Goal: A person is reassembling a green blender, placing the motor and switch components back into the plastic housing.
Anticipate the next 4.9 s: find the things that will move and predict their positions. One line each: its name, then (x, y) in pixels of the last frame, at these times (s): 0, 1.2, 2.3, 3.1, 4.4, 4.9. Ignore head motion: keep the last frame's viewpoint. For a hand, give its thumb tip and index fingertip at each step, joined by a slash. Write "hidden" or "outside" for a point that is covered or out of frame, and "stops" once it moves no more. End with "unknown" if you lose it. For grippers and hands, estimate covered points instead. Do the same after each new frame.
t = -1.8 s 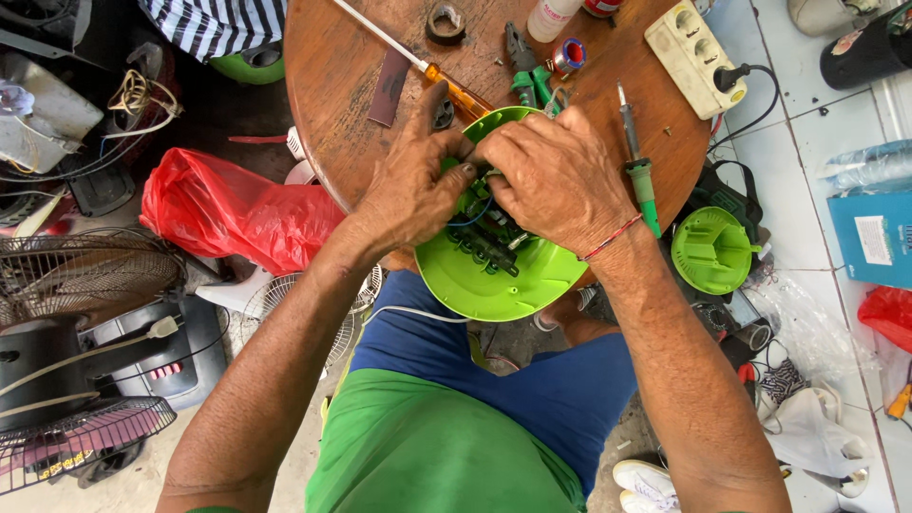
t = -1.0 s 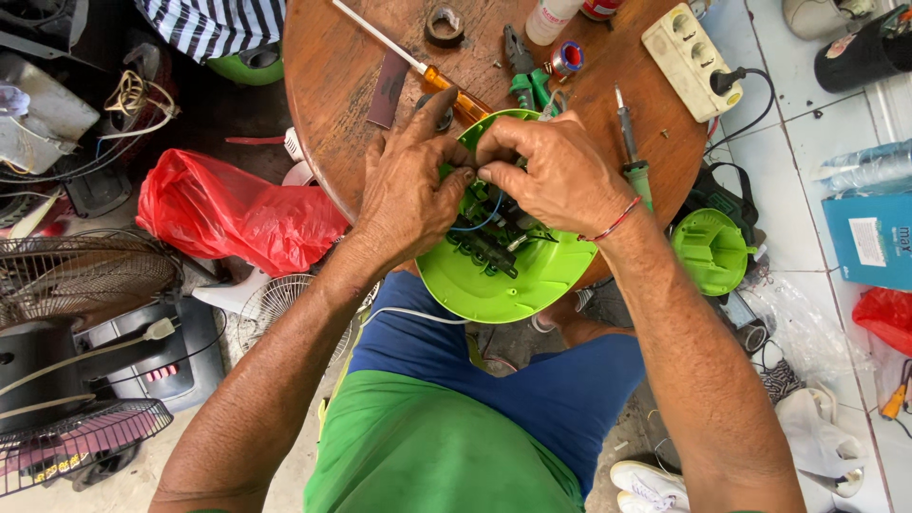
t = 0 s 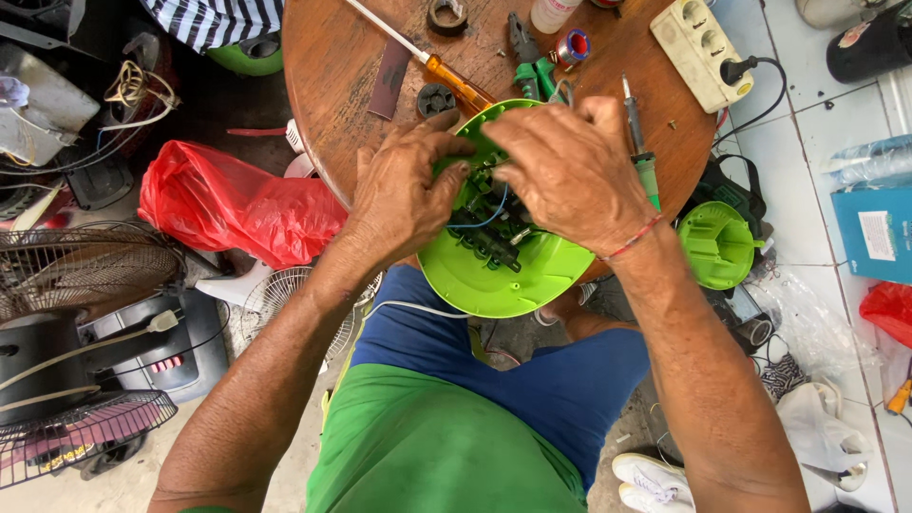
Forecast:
green blender housing: (506, 215) (530, 209) (509, 214) (496, 215) (505, 220) (511, 215)
blender motor with white fan: (493, 192) (547, 176) (529, 179) (517, 173) (521, 182) (521, 179)
left hand: (465, 168)/(479, 155) (434, 146)/(446, 124) (440, 238)/(423, 184) (358, 295)/(331, 257) (471, 264)/(415, 190) (445, 267)/(414, 185)
right hand: (491, 163)/(492, 140) (621, 236)/(621, 220) (560, 282)/(579, 238) (721, 275)/(758, 260) (542, 205)/(547, 138) (513, 203)/(504, 133)

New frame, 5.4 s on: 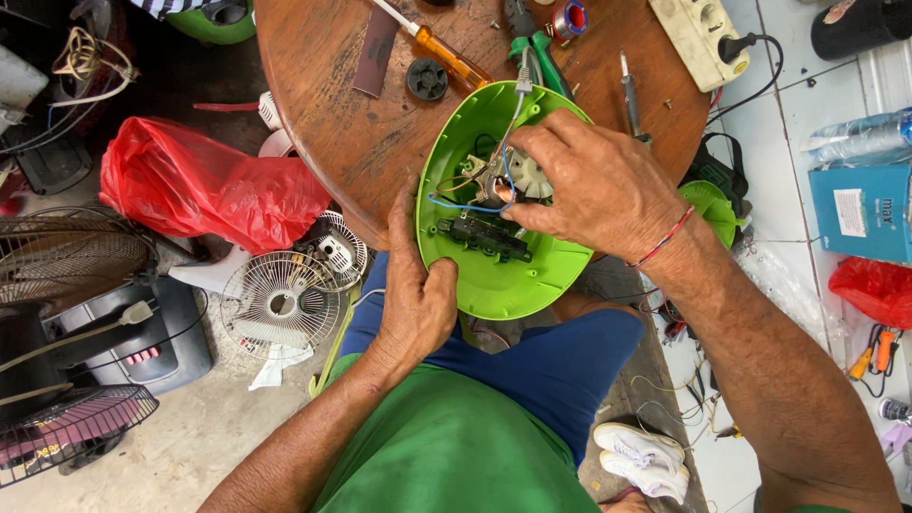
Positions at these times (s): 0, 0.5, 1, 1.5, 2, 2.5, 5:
green blender housing: (506, 201) (506, 197) (503, 196) (499, 194) (499, 194) (504, 197) (523, 261)
green vented base cover: (708, 212) (708, 212) (708, 212) (708, 212) (708, 212) (708, 212) (861, 229)
blender motor with white fan: (513, 174) (512, 173) (500, 172) (508, 176) (508, 173) (510, 176) (523, 191)
right hand: (513, 220)/(515, 142) (512, 187)/(517, 114) (510, 205)/(504, 128) (570, 217)/(561, 171) (559, 202)/(571, 212) (583, 175)/(583, 191) (839, 257)/(842, 256)

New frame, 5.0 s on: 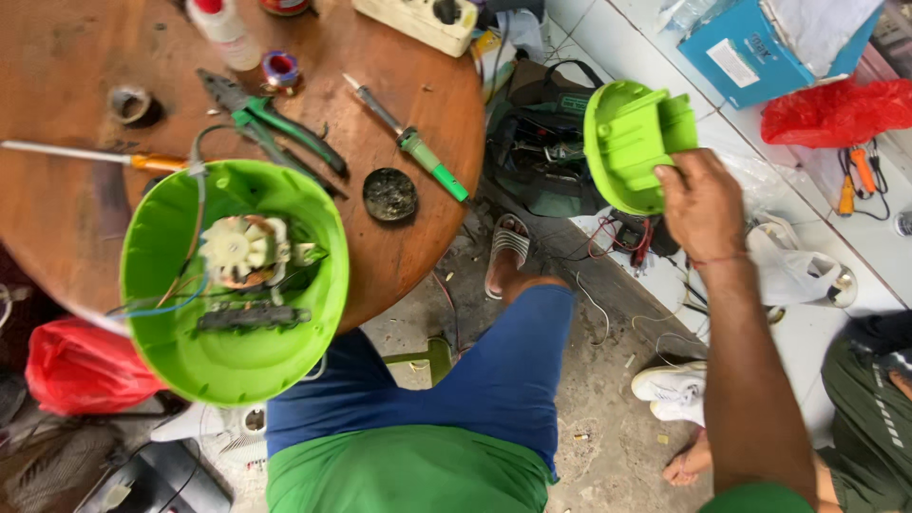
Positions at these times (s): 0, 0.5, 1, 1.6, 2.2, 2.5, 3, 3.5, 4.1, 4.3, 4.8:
green vented base cover: (637, 147) (371, 338) (137, 281) (371, 200) (309, 242) (311, 236) (288, 246) (273, 248) (273, 240) (274, 243) (294, 228)
right hand: (658, 173)/(664, 170) (468, 311)/(430, 193) (187, 240)/(233, 89) (421, 217)/(411, 225) (340, 232)/(331, 227) (343, 222)/(332, 213) (341, 226)/(322, 208) (314, 207)/(301, 201) (323, 210)/(305, 193) (319, 209)/(304, 202) (341, 196)/(339, 187)

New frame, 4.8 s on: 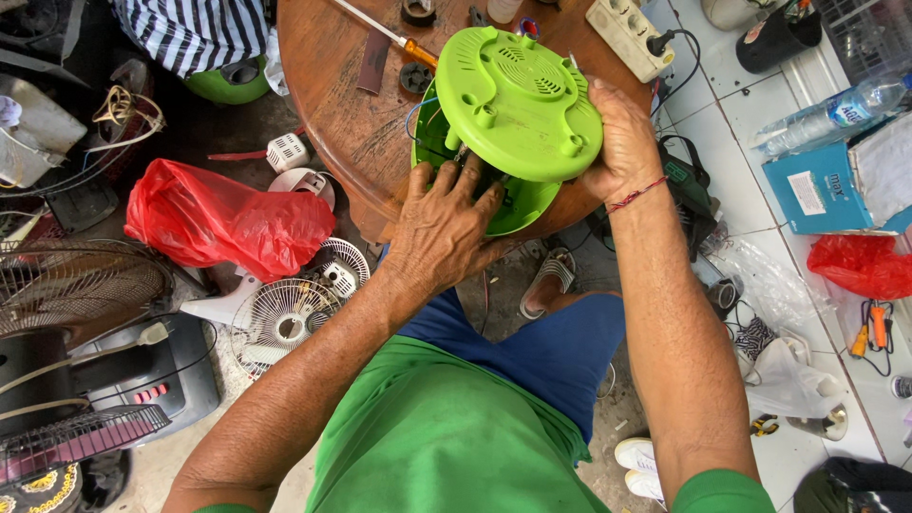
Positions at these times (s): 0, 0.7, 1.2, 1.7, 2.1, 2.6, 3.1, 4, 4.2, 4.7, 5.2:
green blender housing: (487, 165) (487, 165) (487, 165) (487, 165) (487, 165) (487, 165) (487, 157) (489, 153) (487, 145) (488, 145) (482, 165)
green vented base cover: (519, 104) (512, 107) (506, 117) (504, 129) (509, 128) (509, 127) (502, 134) (496, 137) (495, 133) (496, 136) (490, 202)
left hand: (514, 246)/(500, 180) (503, 249)/(494, 179) (498, 250)/(490, 192) (451, 244)/(447, 203) (407, 137)/(414, 114) (424, 162)/(427, 160) (411, 169)/(422, 142) (445, 156)/(414, 115) (444, 162)/(415, 135) (486, 91)/(470, 107) (464, 192)/(424, 118)
right hand: (587, 83)/(582, 78) (584, 87)/(587, 87) (573, 99)/(576, 91) (571, 111)/(572, 90) (574, 113)/(569, 96) (577, 115)/(568, 97) (569, 114)/(563, 95) (544, 128)/(565, 91) (548, 125)/(563, 89) (557, 124)/(531, 124) (542, 216)/(537, 163)

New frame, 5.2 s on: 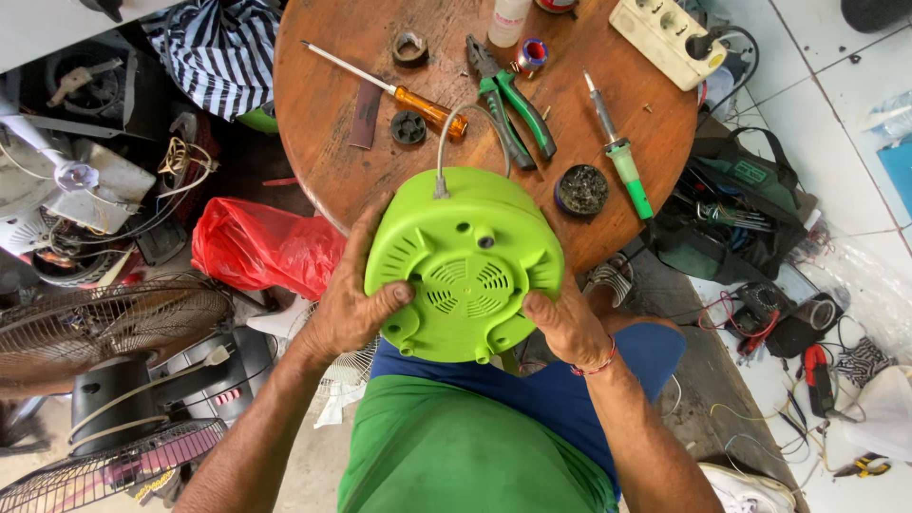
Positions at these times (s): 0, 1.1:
green vented base cover: (463, 285) (467, 252)
left hand: (421, 290)/(391, 199) (431, 203)/(429, 181)
right hand: (525, 295)/(526, 228) (536, 241)/(510, 209)

